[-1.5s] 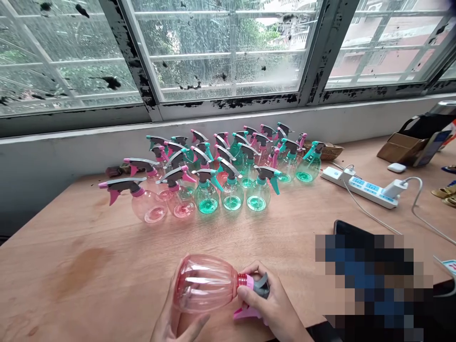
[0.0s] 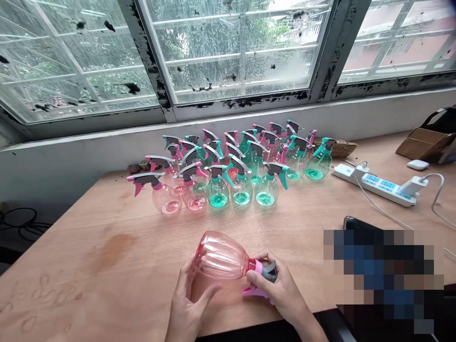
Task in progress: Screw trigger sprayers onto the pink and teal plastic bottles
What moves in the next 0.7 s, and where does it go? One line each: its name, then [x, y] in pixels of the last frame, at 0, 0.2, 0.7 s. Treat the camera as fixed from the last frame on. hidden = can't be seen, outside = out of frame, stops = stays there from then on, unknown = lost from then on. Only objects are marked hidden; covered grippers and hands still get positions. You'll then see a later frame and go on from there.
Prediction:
pink plastic bottle: [223, 256] [219, 261] [220, 265]

